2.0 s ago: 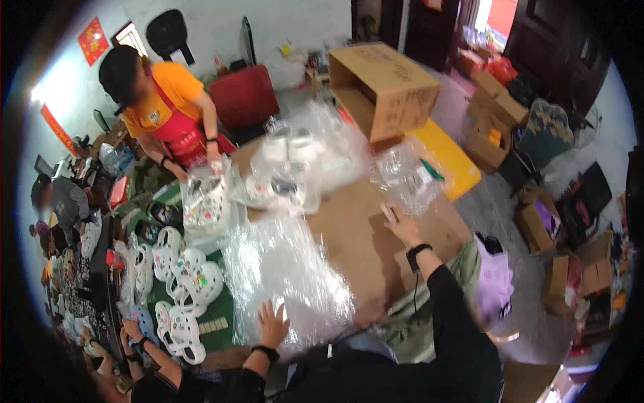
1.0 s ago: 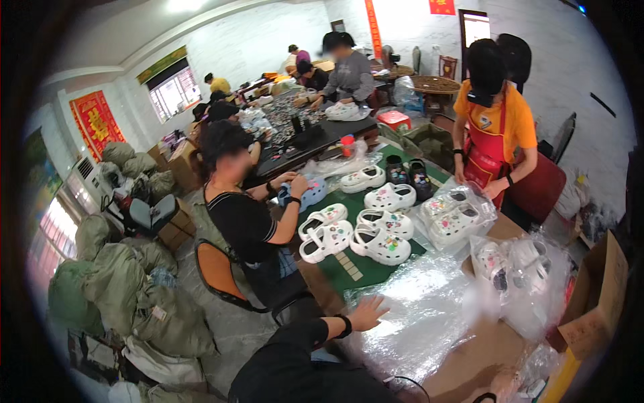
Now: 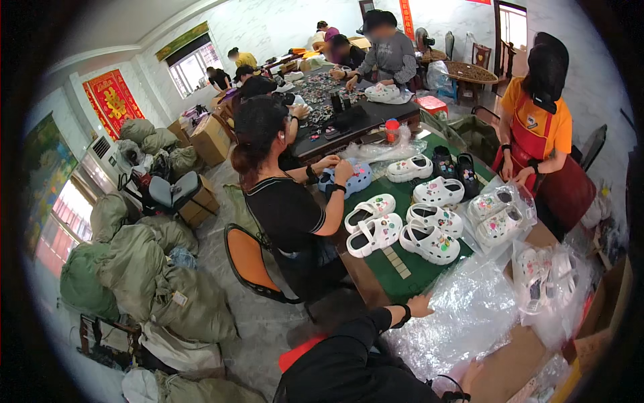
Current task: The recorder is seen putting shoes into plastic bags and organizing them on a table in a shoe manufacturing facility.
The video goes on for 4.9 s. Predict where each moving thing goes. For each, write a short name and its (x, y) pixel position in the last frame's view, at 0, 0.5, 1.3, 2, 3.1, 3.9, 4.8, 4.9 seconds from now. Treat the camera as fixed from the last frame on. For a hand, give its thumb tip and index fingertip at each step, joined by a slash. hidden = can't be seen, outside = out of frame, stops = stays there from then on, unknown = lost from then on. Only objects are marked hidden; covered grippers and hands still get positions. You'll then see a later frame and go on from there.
pair of blue clogs with charms: (348, 178) (348, 178) (348, 178) (348, 178) (348, 178) (348, 178) (418, 238) (418, 235)
left hand: (435, 312)/(432, 291) (432, 315)/(428, 296) (428, 326)/(430, 302) (430, 317)/(429, 309) (421, 311)/(429, 298) (408, 330)/(423, 329) (402, 278)/(424, 272) (403, 274)/(424, 266)
right hand: (476, 358)/(479, 360) (474, 348)/(478, 351) (476, 355)/(482, 357) (470, 366)/(479, 368) (476, 348)/(477, 360) (420, 351)/(434, 339) (416, 356)/(431, 341) (416, 356)/(431, 341)

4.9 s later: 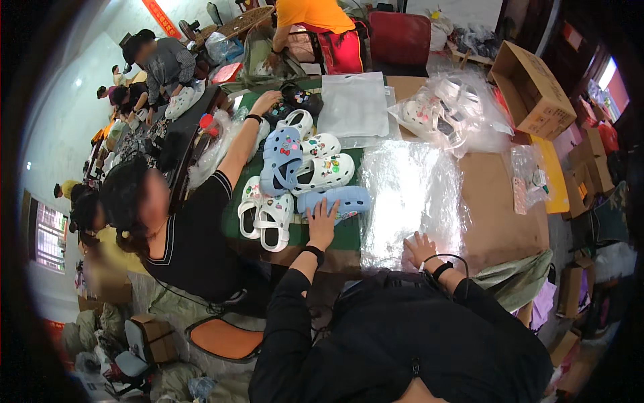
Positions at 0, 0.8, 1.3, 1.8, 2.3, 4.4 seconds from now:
pair of blue clogs with charms: (307, 181) (305, 173) (310, 170) (308, 161) (310, 160) (333, 184)
left hand: (328, 223)/(337, 201) (307, 186)/(305, 179) (308, 173)/(307, 166) (308, 158)/(304, 155) (309, 154)/(305, 150) (308, 177)/(308, 179)

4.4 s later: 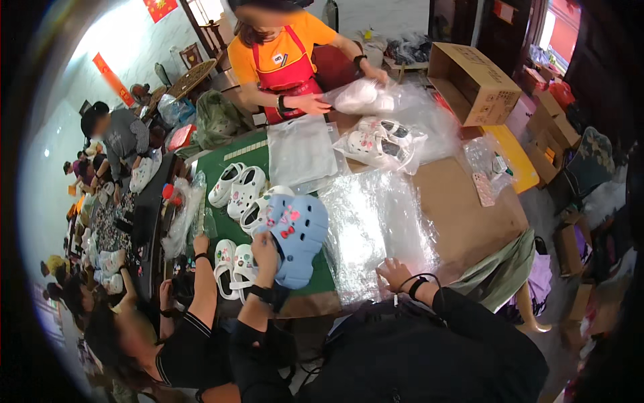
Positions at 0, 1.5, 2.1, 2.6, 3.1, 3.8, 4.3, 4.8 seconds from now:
pair of blue clogs with charms: (294, 234) (311, 271) (292, 276) stops
left hand: (268, 233)/(268, 235) (307, 277)/(302, 268) (300, 281)/(288, 277) (355, 277)/(358, 260) (356, 277)/(366, 270) stops

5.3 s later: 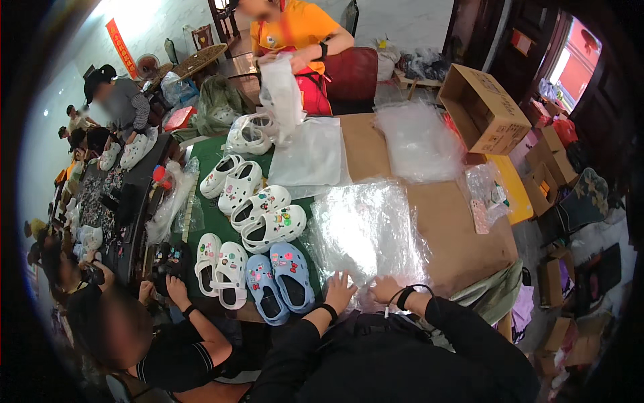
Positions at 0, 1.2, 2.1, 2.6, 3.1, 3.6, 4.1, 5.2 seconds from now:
frosted white plastic bag: (306, 153) (306, 153) (306, 153) (306, 153) (312, 150) (305, 128) (418, 217) (371, 246)
left hand: (348, 291)/(352, 284) (356, 298)/(362, 288) (354, 292)/(363, 283) (352, 291)/(364, 281) (353, 289)/(363, 280) (352, 295)/(360, 279) (343, 231)/(329, 214) (331, 272)/(320, 260)
right hand: (374, 295)/(365, 286) (327, 202)/(330, 193) (338, 197)/(340, 196) (339, 200)/(340, 200) (338, 186)/(336, 181) (354, 137)/(346, 123) (428, 170)/(414, 139) (358, 276)/(352, 257)

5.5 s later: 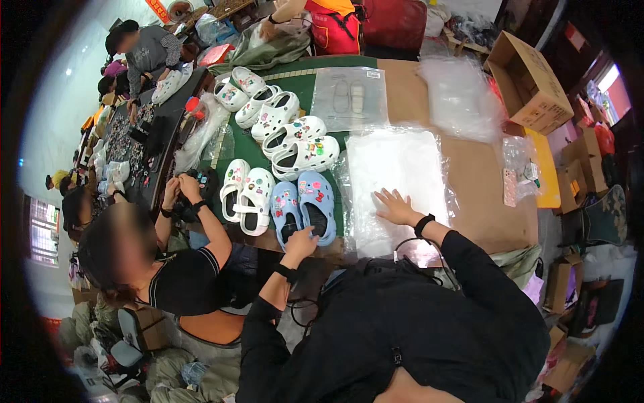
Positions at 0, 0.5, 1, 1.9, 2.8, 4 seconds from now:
pair of blue clogs with charms: (304, 208) (302, 207) (307, 208) (436, 202) (479, 255) (393, 188)
left hand: (319, 237)/(314, 227) (323, 222)/(310, 207) (312, 222)/(306, 210) (418, 221)/(416, 211) (385, 237)/(386, 231) (371, 249)/(381, 243)

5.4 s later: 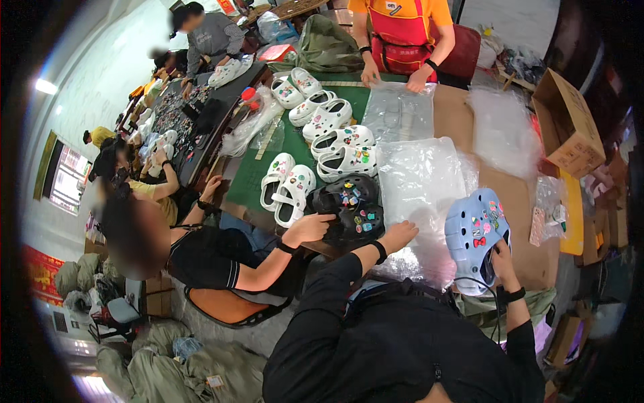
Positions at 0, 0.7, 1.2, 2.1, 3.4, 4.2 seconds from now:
pair of blue clogs with charms: (478, 238) (444, 249) (445, 252) (449, 243) (452, 239) (445, 230)
frosted white plastic bag: (421, 191) (431, 176) (443, 174) (438, 179) (429, 175) (427, 169)
left hand: (406, 236)/(417, 228) (406, 221)/(414, 193) (412, 213)/(426, 188) (415, 226)/(422, 219) (416, 224)/(420, 216) (411, 234)/(415, 224)
right hand: (492, 249)/(489, 236) (458, 263)/(450, 258) (456, 265)/(453, 260) (458, 250)/(457, 250) (464, 241)/(463, 240) (449, 241)/(450, 239)

